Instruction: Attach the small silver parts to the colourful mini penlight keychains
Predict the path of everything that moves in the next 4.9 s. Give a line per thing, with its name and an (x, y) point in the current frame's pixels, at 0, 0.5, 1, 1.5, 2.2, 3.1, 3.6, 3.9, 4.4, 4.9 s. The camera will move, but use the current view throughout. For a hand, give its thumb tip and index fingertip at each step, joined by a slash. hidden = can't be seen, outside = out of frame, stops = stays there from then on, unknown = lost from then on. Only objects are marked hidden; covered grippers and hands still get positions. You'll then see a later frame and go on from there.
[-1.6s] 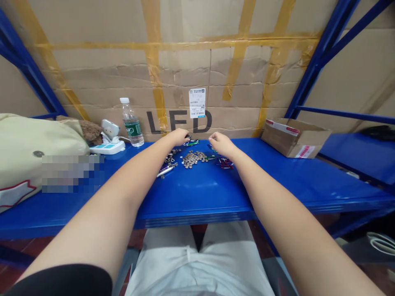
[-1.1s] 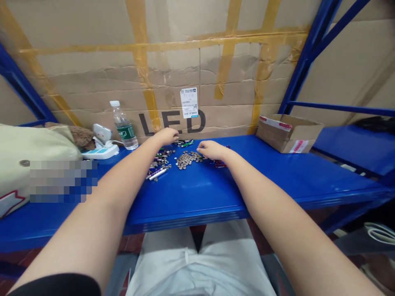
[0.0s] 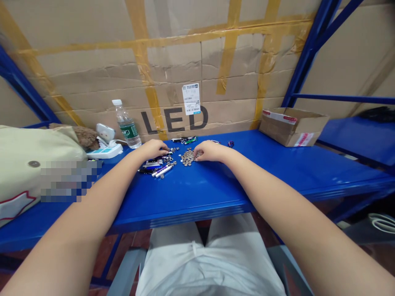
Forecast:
green mini penlight: hidden hidden (170, 147) (180, 149) (180, 150) (185, 152) stops
left hand: (168, 152)/(168, 152) (167, 153)/(169, 152) (170, 147)/(170, 147) (180, 150)/(180, 149) (180, 151)/(180, 150) (185, 154)/(185, 153) (189, 153)/(189, 152) stops
right hand: (197, 159)/(194, 159) (198, 157)/(194, 158) (197, 158)/(196, 159) (196, 154)/(196, 158) (196, 157)/(192, 158) (190, 147)/(191, 148) (190, 146)/(189, 146) (191, 148)/(189, 146) (191, 150)/(190, 147) (194, 151)/(191, 147)

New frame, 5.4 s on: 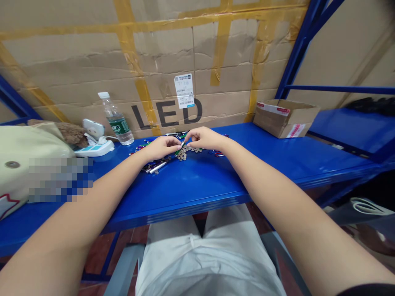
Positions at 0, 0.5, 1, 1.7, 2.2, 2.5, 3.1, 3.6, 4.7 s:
green mini penlight: (180, 149) (181, 148) (181, 149) (180, 148) (180, 144) (180, 144) (175, 142) (168, 136) (178, 139)
silver keychain end cap: hidden hidden hidden hidden hidden hidden hidden (168, 153) (183, 136)
left hand: (182, 148)/(183, 147) (184, 148)/(184, 147) (183, 149)/(183, 148) (181, 148)/(182, 146) (181, 145)/(181, 143) (181, 145)/(182, 144) (176, 144)/(177, 142) (170, 138)/(169, 137) (178, 142)/(181, 140)
right hand: (189, 146)/(186, 143) (191, 144)/(186, 143) (190, 145)/(186, 146) (191, 146)/(186, 146) (191, 140)/(187, 141) (190, 141)/(185, 142) (205, 145)/(201, 146) (174, 157)/(167, 156) (186, 137)/(184, 137)

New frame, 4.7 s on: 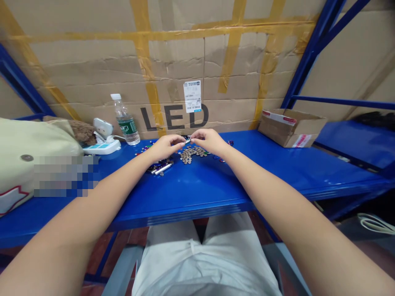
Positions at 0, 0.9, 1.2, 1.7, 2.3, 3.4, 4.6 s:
right hand: (192, 140)/(190, 140) (192, 143)/(194, 147) (192, 139)/(194, 143) (192, 142)/(194, 145) (191, 145)/(193, 149) (191, 136)/(195, 144) (206, 143)/(207, 145)

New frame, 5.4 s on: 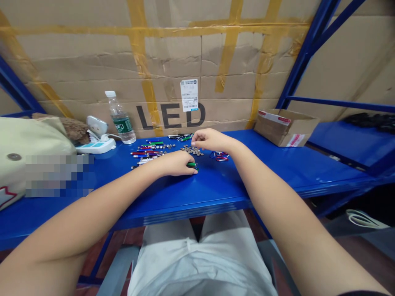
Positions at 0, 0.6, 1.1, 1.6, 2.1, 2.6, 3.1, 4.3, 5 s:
green mini penlight: (191, 165) (184, 149) (181, 142) (185, 139) (186, 138) (186, 135) (186, 135) (186, 135) hidden
red mini penlight: hidden hidden hidden hidden hidden hidden hidden (148, 139) (179, 146)
left hand: (199, 172)/(188, 171) (193, 151)/(184, 157) (187, 141)/(179, 150) (182, 139)/(180, 149) (184, 139)/(184, 144) (186, 133)/(184, 133) (161, 142)/(159, 142) (152, 142)/(152, 140) (184, 151)/(183, 146)
right hand: (195, 144)/(193, 145) (192, 157)/(198, 160) (185, 150)/(185, 153) (191, 142)/(191, 145) (190, 142)/(191, 144) (202, 136)/(202, 130) (198, 144)/(195, 142) (203, 155)/(203, 154) (187, 144)/(187, 143)

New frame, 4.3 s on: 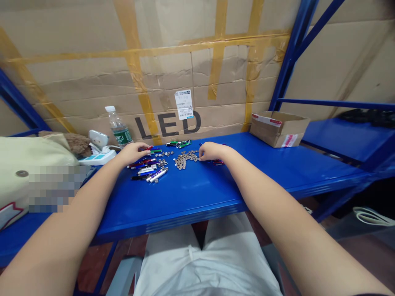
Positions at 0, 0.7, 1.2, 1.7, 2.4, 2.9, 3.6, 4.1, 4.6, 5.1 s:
red mini penlight: (147, 149) (176, 154) (177, 156) (174, 155) (176, 159) (177, 158) (174, 155) (174, 158) (176, 154) (177, 156)
left hand: (150, 152)/(151, 150) (180, 158)/(180, 154) (180, 160)/(181, 155) (176, 157)/(178, 155) (179, 160)/(181, 159) (180, 161)/(182, 157) (176, 156)/(181, 153) (171, 156)/(176, 155) (172, 155)/(177, 154) (180, 159)/(180, 156)
right hand: (200, 160)/(200, 160) (183, 151)/(183, 151) (183, 152)/(181, 152) (193, 158)/(192, 157) (197, 160)/(196, 160) (184, 155)/(182, 154) (186, 146)/(184, 146) (187, 147)/(186, 147) (186, 149)/(186, 150) (182, 152)/(180, 152)

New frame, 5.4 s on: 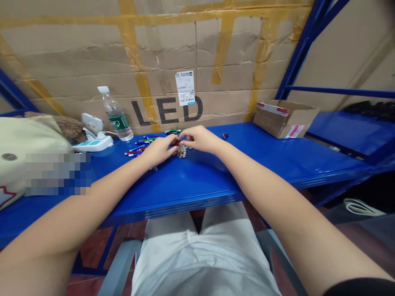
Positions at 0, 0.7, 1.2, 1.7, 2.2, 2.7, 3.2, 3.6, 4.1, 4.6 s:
red mini penlight: (176, 143) (169, 141) (169, 141) (171, 143) (171, 143) (171, 145) (172, 145) (174, 145) (163, 134) (168, 140)
silver keychain end cap: hidden hidden hidden hidden hidden hidden hidden hidden (166, 153) (172, 144)
left hand: (177, 147)/(180, 144) (167, 143)/(172, 140) (169, 144)/(173, 141) (175, 146)/(177, 144) (173, 146)/(175, 143) (174, 147)/(176, 144) (175, 147)/(177, 145) (179, 148)/(179, 145) (170, 139)/(168, 135) (171, 143)/(173, 140)
right hand: (183, 142)/(180, 140) (178, 153)/(176, 156) (179, 153)/(177, 154) (181, 140)/(177, 141) (187, 153)/(183, 151) (182, 156)/(177, 157) (180, 142)/(179, 142) (181, 142)/(179, 142) (172, 156)/(167, 156) (176, 144)/(175, 146)

